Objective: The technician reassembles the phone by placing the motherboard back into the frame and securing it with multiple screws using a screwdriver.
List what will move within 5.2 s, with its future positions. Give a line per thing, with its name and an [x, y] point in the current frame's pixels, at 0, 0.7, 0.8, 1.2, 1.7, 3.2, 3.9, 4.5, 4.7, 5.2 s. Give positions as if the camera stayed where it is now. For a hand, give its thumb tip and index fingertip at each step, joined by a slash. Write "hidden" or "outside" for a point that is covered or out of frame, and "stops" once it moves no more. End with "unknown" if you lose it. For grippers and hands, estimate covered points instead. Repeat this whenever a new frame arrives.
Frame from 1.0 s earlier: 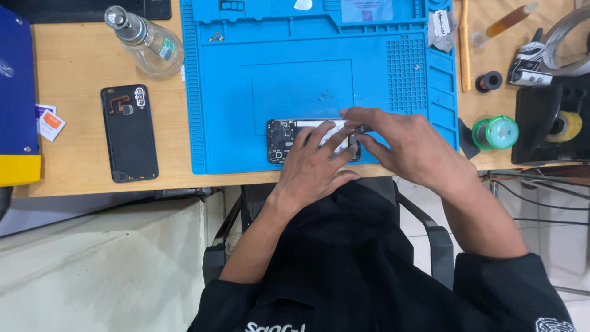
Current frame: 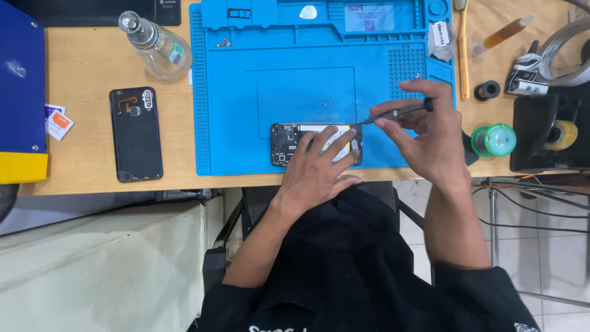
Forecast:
precision screwdriver: [396, 113] [395, 109] [405, 117] [411, 129] [410, 129] [410, 131] [375, 114] [376, 116] [379, 119] [378, 114]
right hand: [378, 125]/[399, 88] [386, 103]/[420, 100] [396, 109]/[430, 107] [402, 120]/[435, 122] [400, 121]/[434, 125] [397, 120]/[429, 126] [372, 122]/[359, 95] [366, 122]/[367, 90] [369, 125]/[367, 89] [365, 121]/[382, 86]

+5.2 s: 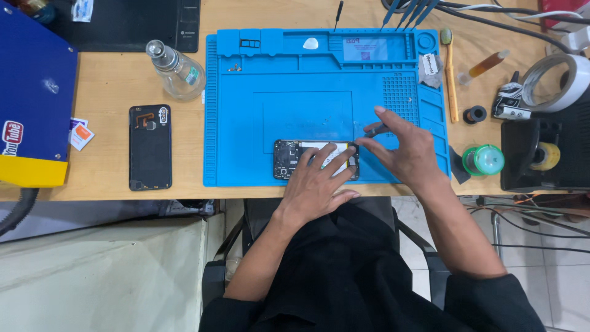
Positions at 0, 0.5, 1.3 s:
right hand: [361, 140]/[375, 108] [359, 141]/[361, 112] [356, 142]/[369, 112]

